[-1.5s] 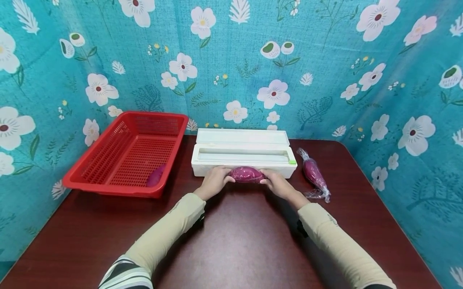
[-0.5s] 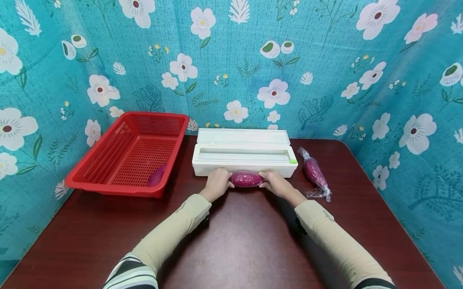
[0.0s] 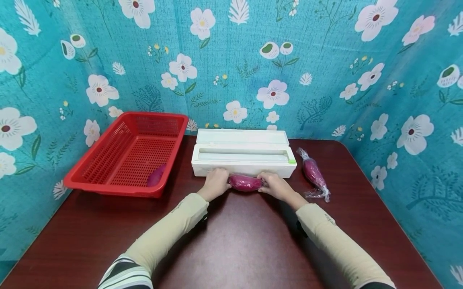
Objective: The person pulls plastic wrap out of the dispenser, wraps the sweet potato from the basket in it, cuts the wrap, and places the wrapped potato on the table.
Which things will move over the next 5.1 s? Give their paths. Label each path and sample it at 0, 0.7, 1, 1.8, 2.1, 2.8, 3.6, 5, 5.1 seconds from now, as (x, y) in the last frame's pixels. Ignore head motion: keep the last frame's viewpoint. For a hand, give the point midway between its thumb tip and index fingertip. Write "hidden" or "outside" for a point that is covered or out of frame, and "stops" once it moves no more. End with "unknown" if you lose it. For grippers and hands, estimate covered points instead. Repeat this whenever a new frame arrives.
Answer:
purple sweet potato in plastic wrap: (246, 183) (254, 187) stops
left hand: (234, 183) (248, 176) (256, 173) (263, 175) (278, 168) (290, 161) (294, 162) stops
right hand: (262, 186) (288, 170) stops

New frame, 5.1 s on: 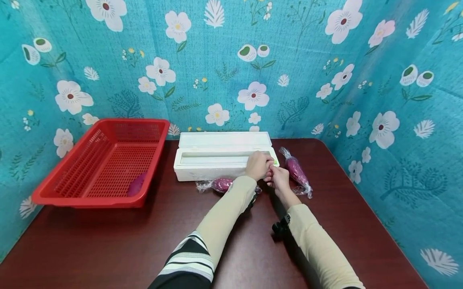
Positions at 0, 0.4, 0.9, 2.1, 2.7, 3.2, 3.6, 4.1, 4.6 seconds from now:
left hand: (277, 161) (275, 162) (273, 161) (262, 162) (259, 162) (257, 163) (256, 162) (235, 162) (232, 162)

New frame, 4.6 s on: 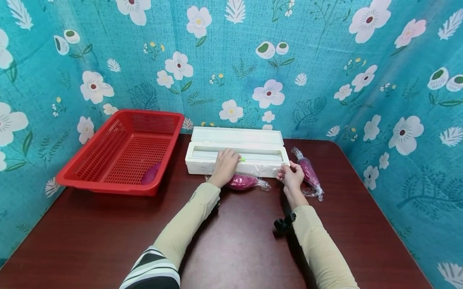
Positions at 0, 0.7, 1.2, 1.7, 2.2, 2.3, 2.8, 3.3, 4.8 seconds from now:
left hand: (245, 159) (245, 158) (245, 159) (243, 159) (228, 157) (225, 157) (216, 157) (217, 156) (195, 154)
right hand: (289, 163) (281, 159) stops

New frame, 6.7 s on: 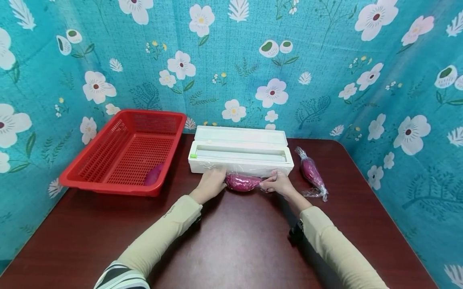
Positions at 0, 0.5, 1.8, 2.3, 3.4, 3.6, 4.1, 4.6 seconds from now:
purple sweet potato in plastic wrap: (243, 182) (246, 186) (246, 191) (246, 187) (247, 194) (249, 193) (265, 185) (290, 159)
left hand: (229, 180) (234, 189) (237, 193) (239, 187) (233, 195) (235, 193) (238, 175) (234, 178)
right hand: (268, 181) (270, 186) (266, 189) (262, 190) (262, 195) (264, 193) (280, 190) (304, 171)

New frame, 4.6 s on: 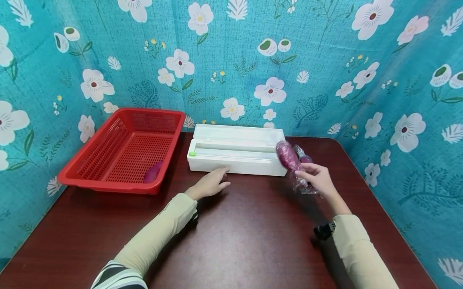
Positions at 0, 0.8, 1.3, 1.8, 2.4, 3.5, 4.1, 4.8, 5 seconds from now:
purple sweet potato in plastic wrap: (289, 157) (301, 158) (296, 162) (294, 167) (297, 174) stops
left hand: (233, 176) (234, 184) (233, 186) (233, 188) (227, 161) (213, 153) (211, 154) (208, 148) (207, 148)
right hand: (302, 169) (311, 166) (305, 168) (303, 172) (297, 162) (282, 159) (283, 160) (284, 153) (283, 153)

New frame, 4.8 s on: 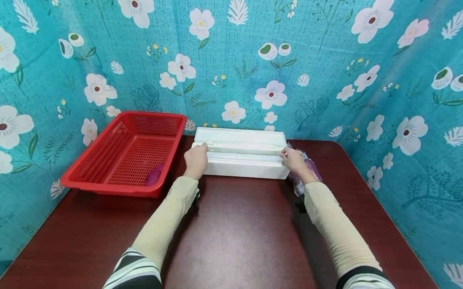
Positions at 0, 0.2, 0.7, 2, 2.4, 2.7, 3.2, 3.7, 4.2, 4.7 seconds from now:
clear plastic wrap sheet: hidden hidden (243, 159) (244, 152) (246, 148) (247, 145) (248, 141) (250, 136) (251, 131) (252, 124)
left hand: (209, 151) (208, 150) (212, 150) (209, 144) (209, 136) (209, 131) (211, 123) (210, 115) (211, 104) (209, 95)
right hand: (285, 155) (284, 155) (284, 155) (288, 147) (292, 139) (294, 136) (299, 131) (303, 122) (306, 110) (311, 99)

